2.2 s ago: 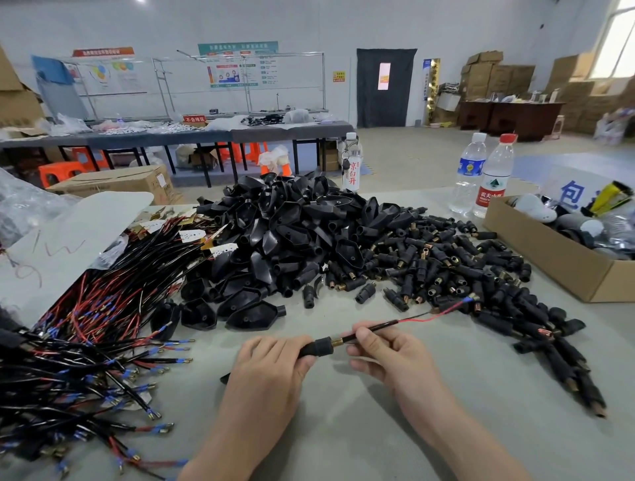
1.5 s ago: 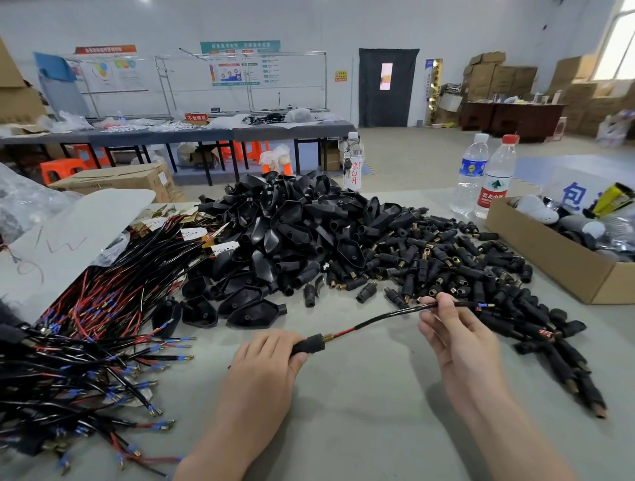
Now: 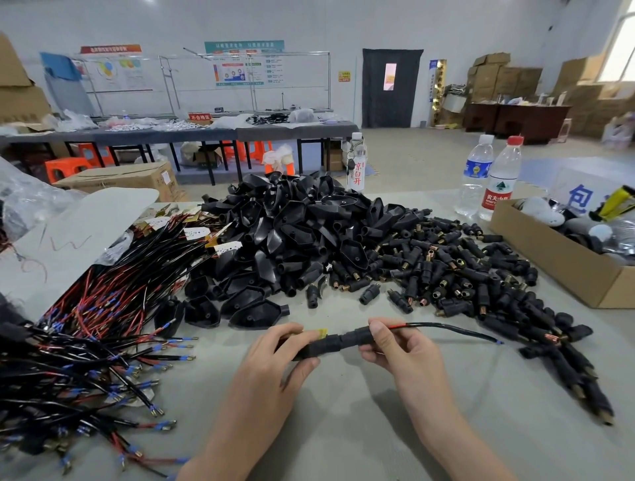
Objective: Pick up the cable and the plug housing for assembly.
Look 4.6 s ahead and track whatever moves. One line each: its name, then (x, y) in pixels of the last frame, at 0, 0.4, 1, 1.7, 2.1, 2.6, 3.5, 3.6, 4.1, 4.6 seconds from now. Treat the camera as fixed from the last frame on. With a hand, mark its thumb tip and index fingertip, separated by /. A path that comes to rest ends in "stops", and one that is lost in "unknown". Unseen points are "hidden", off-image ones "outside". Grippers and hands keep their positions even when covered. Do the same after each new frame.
assembled black housing with stem and cable: (347, 340) (338, 342) (335, 342) (327, 338) (123, 317) outside hidden hidden hidden hidden
black teardrop plug housing: (258, 314) (258, 314) (258, 314) (258, 314) (258, 314) (258, 314) (265, 293) (277, 285) (312, 318) (352, 325)
red and black cable with white LED board: hidden hidden hidden hidden hidden hidden (165, 239) (157, 209) (74, 120) (235, 324)
left hand: (315, 360)/(320, 334) (313, 361)/(325, 343) (317, 360)/(321, 334) (286, 338)/(282, 333) (156, 310)/(180, 320) outside (163, 236)/(167, 239) (153, 206)/(165, 212) (73, 113)/(96, 115) (234, 319)/(237, 319)
right hand: (376, 323)/(367, 325) (362, 328)/(358, 328) (367, 327)/(361, 325) (364, 335)/(360, 335) (171, 340)/(157, 331) (80, 363)/(56, 348) (280, 292)/(268, 280) (288, 288)/(275, 272) (316, 299)/(301, 296) (354, 318)/(332, 314)

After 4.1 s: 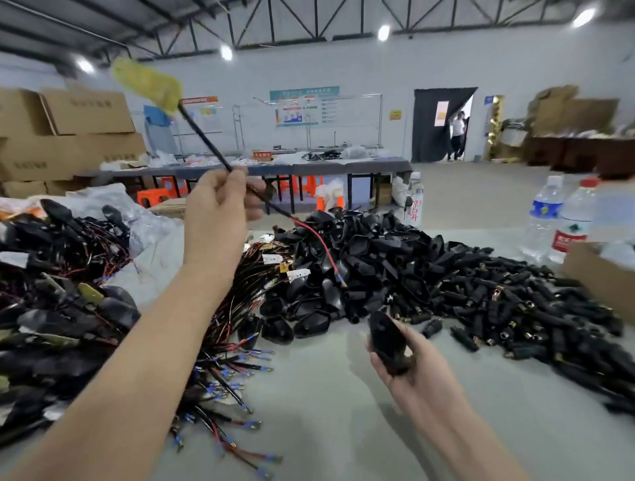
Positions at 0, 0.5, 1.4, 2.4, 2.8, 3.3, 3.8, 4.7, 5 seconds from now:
black teardrop plug housing: (389, 342) (427, 354) (421, 391) (422, 389) (415, 394) (434, 387) (437, 376) (414, 385) (413, 388)
red and black cable with white LED board: (236, 176) (317, 340) (313, 334) (307, 344) (316, 345) (322, 350) (332, 353) (327, 348) (327, 350)
left hand: (236, 171)/(249, 172) (316, 337)/(320, 336) (315, 338)/(313, 332) (322, 337)/(333, 337) (362, 352)/(369, 354) (375, 358)/(379, 349) (386, 363)/(395, 356) (379, 362)/(384, 357) (380, 364)/(384, 357)
right hand: (392, 326)/(376, 322) (428, 347)/(403, 342) (395, 367)/(379, 356) (399, 354)/(391, 353) (390, 362)/(382, 361) (418, 344)/(402, 342) (438, 344)/(417, 335) (398, 355)/(387, 341) (394, 357)/(382, 343)

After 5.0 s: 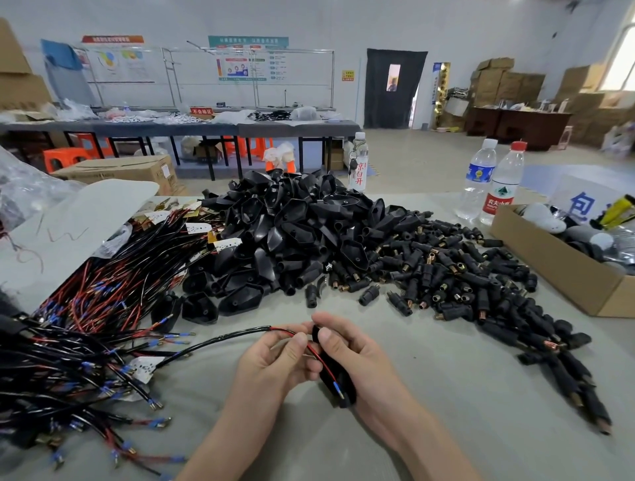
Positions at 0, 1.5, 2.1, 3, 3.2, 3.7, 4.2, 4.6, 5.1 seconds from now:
black teardrop plug housing: (334, 367) (335, 372) (335, 368) (331, 348) (337, 342) (356, 331) (385, 323) (374, 330) (383, 324)
red and black cable with white LED board: (244, 331) (241, 334) (250, 337) (262, 339) (266, 344) (287, 333) (358, 317) (355, 327) (386, 365)
left hand: (304, 341)/(311, 332) (320, 350)/(322, 344) (327, 361)/(328, 363) (325, 357)/(330, 358) (338, 373)/(330, 364) (343, 384)/(342, 343) (319, 365)/(345, 365) (330, 387)/(362, 383) (318, 406)/(348, 410)
right hand: (316, 334)/(307, 319) (318, 331)/(304, 323) (322, 330)/(308, 320) (332, 329)/(324, 309) (341, 326)/(338, 304) (365, 314)/(368, 293) (393, 309)/(398, 288) (383, 311)/(370, 302) (396, 308)/(360, 311)

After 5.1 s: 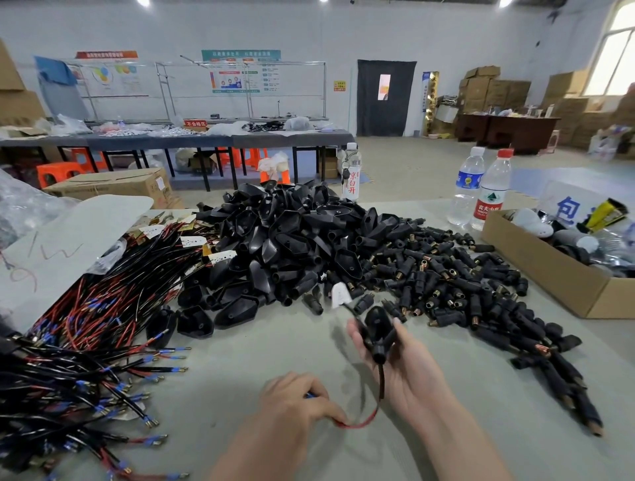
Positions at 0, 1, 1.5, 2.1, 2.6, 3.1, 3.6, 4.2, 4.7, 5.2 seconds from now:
black teardrop plug housing: (378, 333) (416, 329) (412, 327) (397, 331) (365, 338) (388, 329) (390, 329) (414, 330) (429, 328) (429, 330)
red and black cable with white LED board: (381, 375) (358, 368) (348, 359) (337, 385) (325, 389) (331, 395) (333, 400) (343, 397) (336, 385) (322, 370)
left hand: (314, 419)/(345, 422) (273, 384)/(294, 382) (265, 382)/(282, 379) (261, 372)/(276, 374) (338, 390)/(338, 378) (337, 408)/(332, 411) (342, 405)/(342, 406) (341, 403)/(340, 406) (327, 395)/(328, 399) (299, 373)/(315, 362)
right hand: (390, 317)/(355, 321) (429, 314)/(409, 305) (423, 316)/(420, 299) (405, 314)/(402, 298) (371, 320)/(372, 301) (394, 317)/(393, 299) (386, 314)/(388, 297) (409, 311)/(416, 298) (426, 310)/(434, 299) (436, 310)/(429, 307)

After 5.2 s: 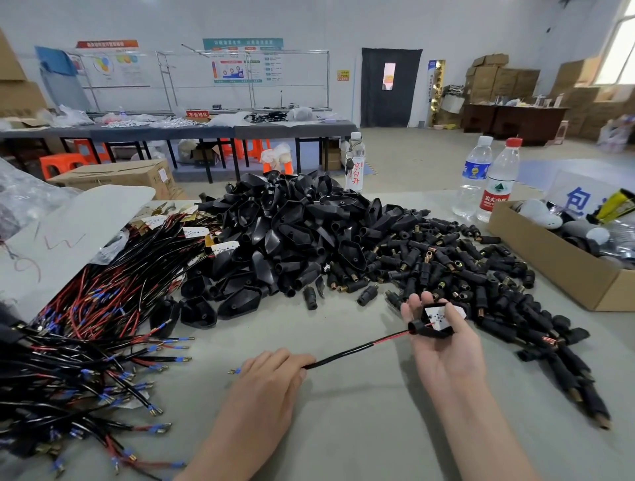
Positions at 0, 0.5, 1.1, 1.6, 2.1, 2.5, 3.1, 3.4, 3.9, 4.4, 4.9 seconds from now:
black teardrop plug housing: (434, 321) (422, 320) (422, 321) (424, 321) (416, 325) (418, 328) (432, 326) (431, 326) (425, 326) stops
red and black cable with white LED board: (325, 361) (325, 358) (323, 358) (325, 359) (316, 344) (321, 349) (327, 352) (331, 346) (329, 342) (332, 354) (329, 349)
left hand: (302, 363)/(318, 353) (305, 368)/(316, 366) (299, 371)/(313, 368) (306, 372)/(318, 366) (295, 354)/(307, 348) (301, 358)/(316, 353) (288, 365)/(303, 362) (298, 359)/(294, 363) (294, 355)/(289, 359) (299, 360)/(295, 366) (298, 361)/(304, 354)
right hand: (440, 302)/(434, 298) (425, 304)/(417, 301) (445, 300)/(419, 301) (444, 301)/(419, 299) (436, 307)/(408, 305) (438, 311)/(405, 307) (452, 310)/(418, 303) (451, 311)/(417, 304) (446, 311)/(414, 306) stops

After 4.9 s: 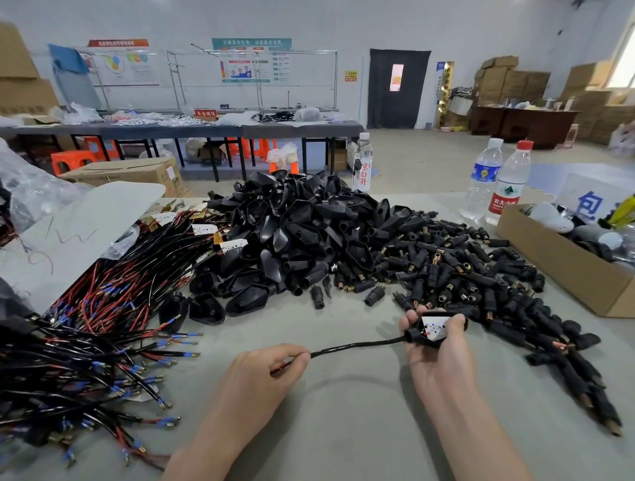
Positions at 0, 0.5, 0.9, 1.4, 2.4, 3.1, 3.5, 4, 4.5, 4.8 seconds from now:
black teardrop plug housing: (435, 329) (422, 338) (441, 343) (469, 353) (479, 358) (484, 361) stops
red and black cable with white LED board: (337, 348) (333, 350) (338, 352) (369, 346) (370, 363) (384, 385) (385, 384) (388, 384) (389, 387) (392, 389)
black rubber stem with brass thread: (316, 297) (316, 297) (316, 297) (316, 297) (292, 315) (269, 318) (278, 320) (283, 322) (309, 339) (313, 343)
left hand: (306, 359)/(312, 352) (296, 355)/(295, 359) (294, 346)/(297, 352) (289, 289)/(293, 292) (292, 327)/(308, 328) (275, 324)/(283, 327) (286, 325)/(294, 329) (291, 327)/(298, 332) (323, 346)/(327, 345) (321, 344)/(323, 330)
right hand: (456, 312)/(423, 309) (445, 307)/(471, 287) (323, 347)/(310, 342) (349, 325)/(346, 336) (336, 351)/(334, 351) (319, 343)/(312, 344) (316, 344)/(310, 350) (322, 337)/(314, 343) (328, 333)/(323, 340) (340, 324)/(334, 332)

